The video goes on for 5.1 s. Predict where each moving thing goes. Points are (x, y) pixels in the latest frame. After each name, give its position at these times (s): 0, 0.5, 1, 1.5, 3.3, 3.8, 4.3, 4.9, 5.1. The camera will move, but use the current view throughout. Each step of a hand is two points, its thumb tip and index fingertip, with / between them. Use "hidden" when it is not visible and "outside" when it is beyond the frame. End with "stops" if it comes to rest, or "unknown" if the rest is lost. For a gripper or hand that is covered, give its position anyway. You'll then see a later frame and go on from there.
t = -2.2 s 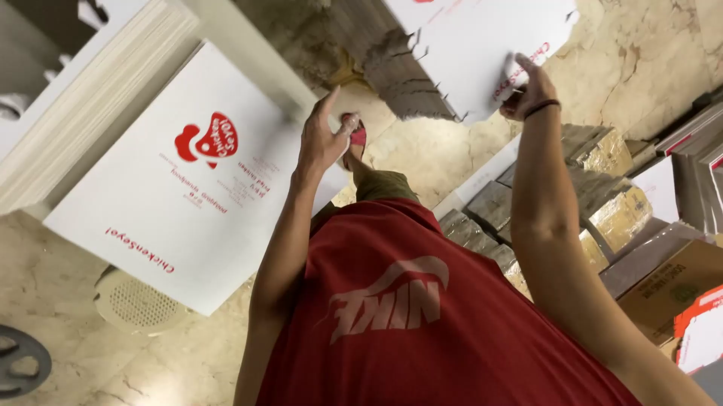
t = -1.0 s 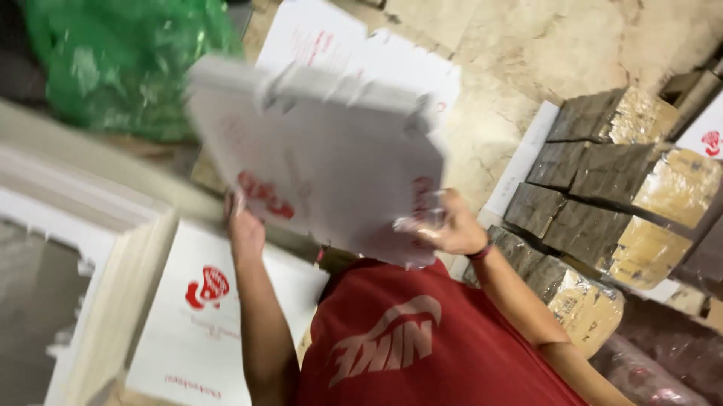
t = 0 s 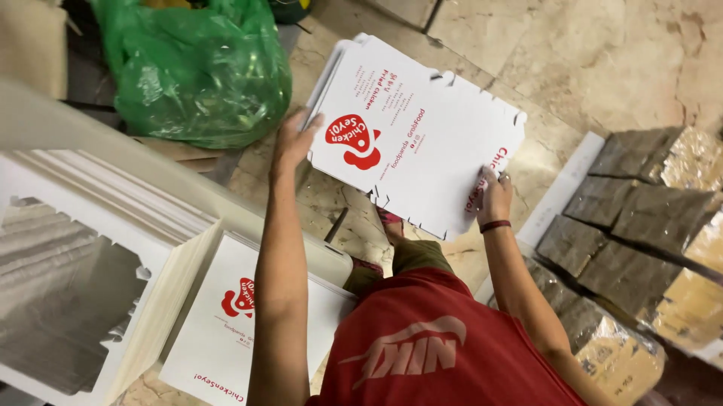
bundle of die-cut ChickenSeyo box blanks: (412, 135) (398, 130) (402, 131) (405, 126) (416, 125) (394, 131) stops
left hand: (323, 114)/(309, 108) (323, 112)/(311, 105) (319, 103)/(298, 103) (333, 139)/(311, 158) unknown
right hand: (482, 166)/(494, 165) (458, 163)/(485, 158) (487, 168)/(503, 166) (356, 43)/(389, 43) (448, 190)/(454, 183) (425, 202)/(452, 187) (420, 210)/(421, 204) (426, 194)/(427, 191) (426, 197)/(430, 191)

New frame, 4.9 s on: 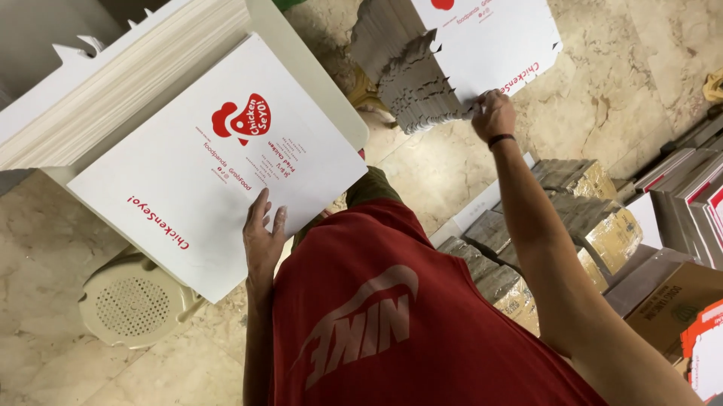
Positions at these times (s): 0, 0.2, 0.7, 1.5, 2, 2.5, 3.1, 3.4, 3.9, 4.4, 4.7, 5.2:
white ChickenSeyo box blank sheet: (220, 169) (220, 169) (220, 169) (218, 164) (240, 165) (232, 170) (227, 172) (232, 171) (248, 198) (248, 197) (252, 203) (231, 195)
left hand: (282, 211)/(266, 191) (271, 212)/(256, 198) (237, 260)/(203, 281) (190, 237)/(164, 240) (184, 256)/(169, 256) (182, 256)/(175, 253) (169, 267)/(164, 261) (161, 270)/(151, 261) (194, 295)/(179, 287) (236, 188)/(203, 169) (245, 134)/(227, 122) (313, 173)/(273, 133)
right hand: (475, 104)/(477, 102) (479, 103)/(482, 100) outside (364, 112)/(364, 108) (353, 157)/(362, 155) (347, 158)/(359, 158) (335, 155)/(346, 150) (341, 163)/(349, 159) (350, 198)/(355, 200) (345, 193)/(350, 196) (353, 202)/(348, 203) (338, 202)/(344, 209)

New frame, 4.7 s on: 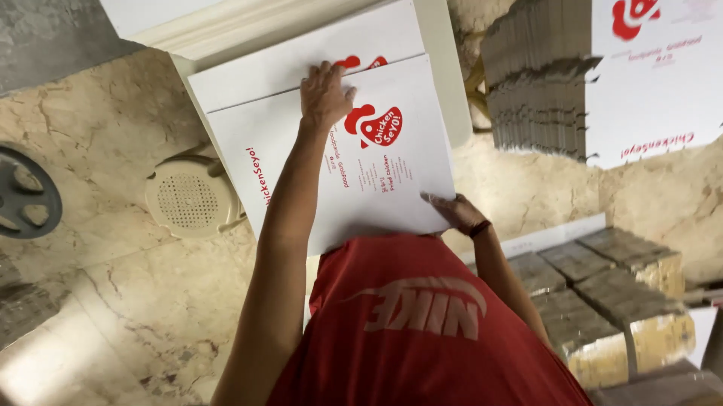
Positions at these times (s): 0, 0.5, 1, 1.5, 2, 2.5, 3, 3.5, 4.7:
white ChickenSeyo box blank sheet: (333, 158) (318, 142) (324, 150) (329, 144) (339, 147) (330, 137) (337, 141) (333, 136) (339, 144)
left hand: (355, 90)/(343, 71) (401, 152)/(383, 99) (388, 140)/(396, 93) (372, 134)/(386, 96) (372, 147)/(377, 97) (339, 194)/(368, 157) (338, 183)/(373, 147) (331, 179)/(372, 145) (333, 185)/(364, 159)
right hand: (430, 198)/(422, 195) (416, 192)/(419, 201) (405, 71)/(419, 81) (391, 68)/(398, 72) (413, 71)/(422, 73) (419, 192)/(406, 201) (390, 192)/(391, 188) (381, 202)/(383, 192) (356, 194)/(356, 195)

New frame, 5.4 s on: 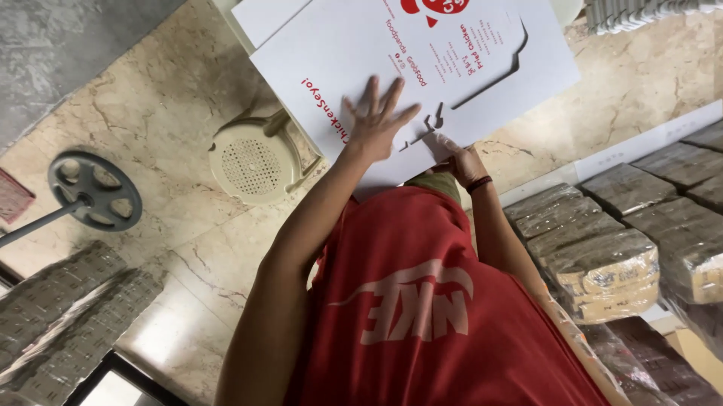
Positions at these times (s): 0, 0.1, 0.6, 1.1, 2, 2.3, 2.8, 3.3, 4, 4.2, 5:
white ChickenSeyo box blank sheet: (412, 62) (411, 62) (424, 79) (414, 56) (437, 133) (420, 132) (418, 111) (399, 56) (389, 53) stops
left hand: (382, 140)/(418, 106) (375, 150)/(408, 113) (364, 143)/(413, 115) (344, 48)/(320, 8) (484, 199)/(488, 208) (433, 192)/(426, 188) (341, 193)/(330, 182) (334, 170)/(302, 148) (463, 81)/(443, 37) (493, 41)/outside (470, 54)/outside
right hand: (436, 137)/(431, 149) (422, 141)/(430, 138) (428, 151)/(423, 149) (431, 139)/(426, 148) (582, 96)/(600, 81) (516, 175)/(509, 162) (531, 114)/(525, 101) (520, 39)/(525, 19) outside outside outside

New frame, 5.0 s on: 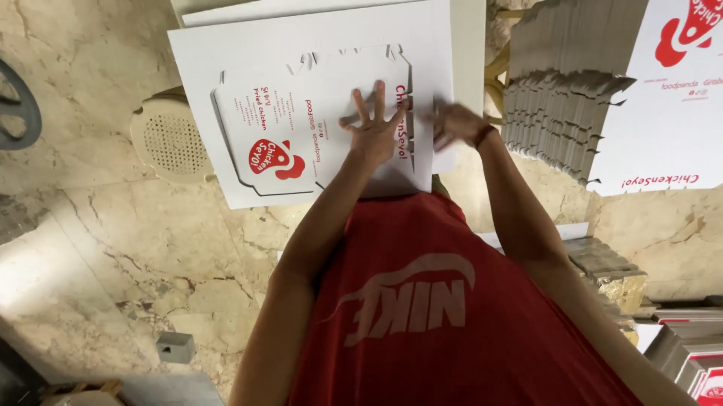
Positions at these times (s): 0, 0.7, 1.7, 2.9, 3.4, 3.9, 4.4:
left hand: (379, 142)/(407, 99) (404, 158)/(410, 103) (385, 166)/(405, 117) (358, 165)/(386, 128) (346, 166)/(383, 128) (329, 177)/(345, 133) (315, 166)/(349, 132)
right hand: (418, 114)/(423, 111) (410, 148)/(421, 156) (410, 171)/(408, 183) (384, 169)/(378, 185) (370, 183)/(373, 203) (348, 179)/(339, 195) (339, 187)/(331, 207)

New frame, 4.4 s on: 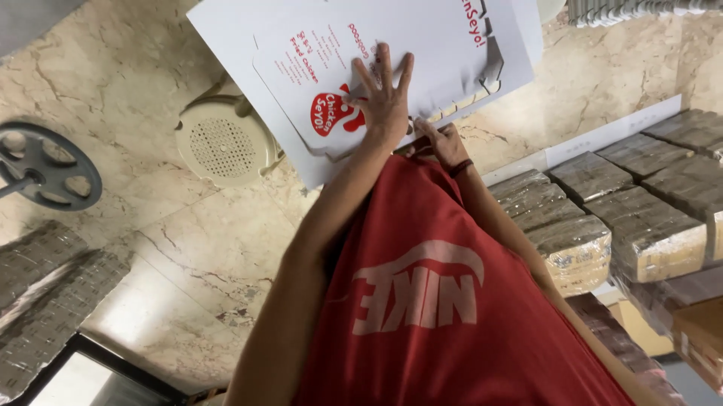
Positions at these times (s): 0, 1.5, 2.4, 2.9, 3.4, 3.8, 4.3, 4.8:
white ChickenSeyo box blank sheet: (361, 56) (374, 42) (374, 42) (374, 42) (375, 30) (369, 56) outside outside
white cardboard offcut frame: hidden (389, 36) outside outside outside stops
left hand: (380, 110)/(408, 54) (295, 157)/(244, 163) outside outside (316, 95)/(260, 89) (288, 108)/(277, 96) outside outside
right hand: (415, 121)/(412, 147) outside outside outside (492, 1)/outside (466, 15)/outside outside outside

